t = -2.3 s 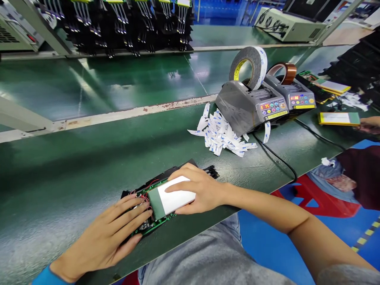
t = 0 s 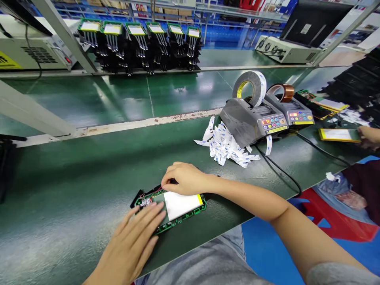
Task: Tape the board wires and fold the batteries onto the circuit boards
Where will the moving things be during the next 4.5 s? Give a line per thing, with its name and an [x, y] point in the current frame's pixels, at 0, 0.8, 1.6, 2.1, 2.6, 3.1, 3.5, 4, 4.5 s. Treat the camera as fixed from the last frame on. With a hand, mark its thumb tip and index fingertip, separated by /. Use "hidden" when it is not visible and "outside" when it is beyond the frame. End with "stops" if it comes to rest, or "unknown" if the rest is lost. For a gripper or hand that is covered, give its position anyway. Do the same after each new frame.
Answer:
piece of yellow tape: hidden hidden hidden [292, 129] [220, 158] [167, 198] [164, 199] [168, 199] [169, 198]
left hand: [153, 231]/[165, 212] [149, 202]/[156, 196] unknown
right hand: [165, 185]/[165, 188] [166, 190]/[169, 194] [245, 146]/[241, 146] [296, 125]/[294, 127] [224, 158]/[226, 159] [164, 200]/[168, 194] [162, 199]/[166, 196] [158, 206]/[164, 192] [166, 204]/[169, 192]

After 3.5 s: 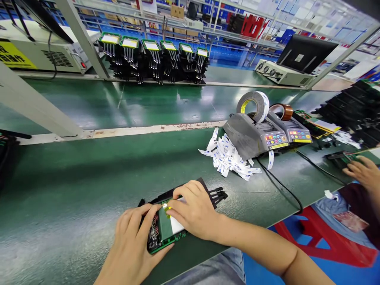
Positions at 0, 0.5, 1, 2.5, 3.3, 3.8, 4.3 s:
green circuit board housing with black cables: [171, 222] [172, 222] [171, 221] [177, 221] [176, 219] [178, 218] [178, 216]
flat silver battery with yellow edges: [177, 219] [178, 219] [178, 217] [185, 215] [186, 219] stops
piece of yellow tape: [169, 209] [173, 209] [174, 208] [174, 209] [180, 206] stops
left hand: [167, 235]/[160, 209] [169, 236]/[160, 210] [167, 235]/[165, 206] [167, 240]/[152, 205] [157, 218]/[147, 202] [160, 213]/[154, 201] [161, 208]/[156, 196]
right hand: [167, 209]/[171, 206] [162, 217]/[168, 202] [171, 214]/[174, 202] [187, 233]/[177, 197] [181, 228]/[180, 192] [182, 226]/[183, 193] [180, 227]/[184, 192]

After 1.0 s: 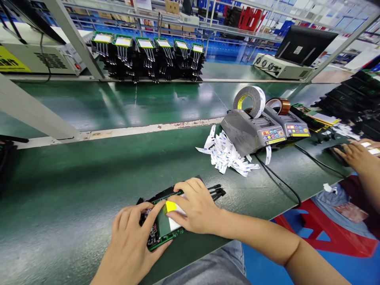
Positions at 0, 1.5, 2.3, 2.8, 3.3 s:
green circuit board housing with black cables: [169, 219] [174, 219] [173, 216] [175, 216] [175, 214]
flat silver battery with yellow edges: [176, 215] [183, 213] stops
piece of yellow tape: [171, 207] [172, 207] [177, 204] stops
left hand: [165, 233]/[162, 204] [165, 237]/[149, 204] [153, 217]/[144, 201] [156, 212]/[151, 200] [157, 207]/[153, 195]
right hand: [168, 213]/[171, 201] [185, 230]/[175, 195] [178, 226]/[177, 190] [179, 224]/[180, 192] [177, 224]/[181, 190]

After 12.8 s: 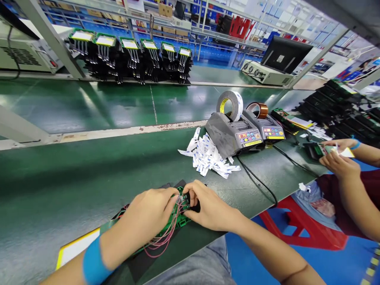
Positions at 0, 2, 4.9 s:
left hand: [173, 197]/[176, 202] [117, 256]/[155, 240] unknown
right hand: [188, 213]/[183, 198] [187, 231]/[187, 220] [262, 149]/[261, 155]

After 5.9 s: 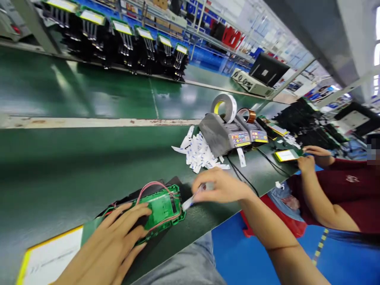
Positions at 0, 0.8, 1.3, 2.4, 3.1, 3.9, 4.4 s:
white double-sided tape strip: [188, 203] [160, 224] [158, 225] [154, 212] [158, 215] stops
left hand: [140, 240]/[148, 237] [142, 236]/[145, 241] [141, 235]/[147, 238] [142, 243]/[155, 229] [139, 236]/[154, 232] [140, 238]/[156, 232] [140, 237]/[157, 234]
right hand: [190, 200]/[194, 197] [155, 220]/[156, 215] [154, 213]/[158, 212] [152, 197]/[149, 196] [147, 202]/[153, 205] [149, 196]/[151, 201] [147, 198]/[152, 202]

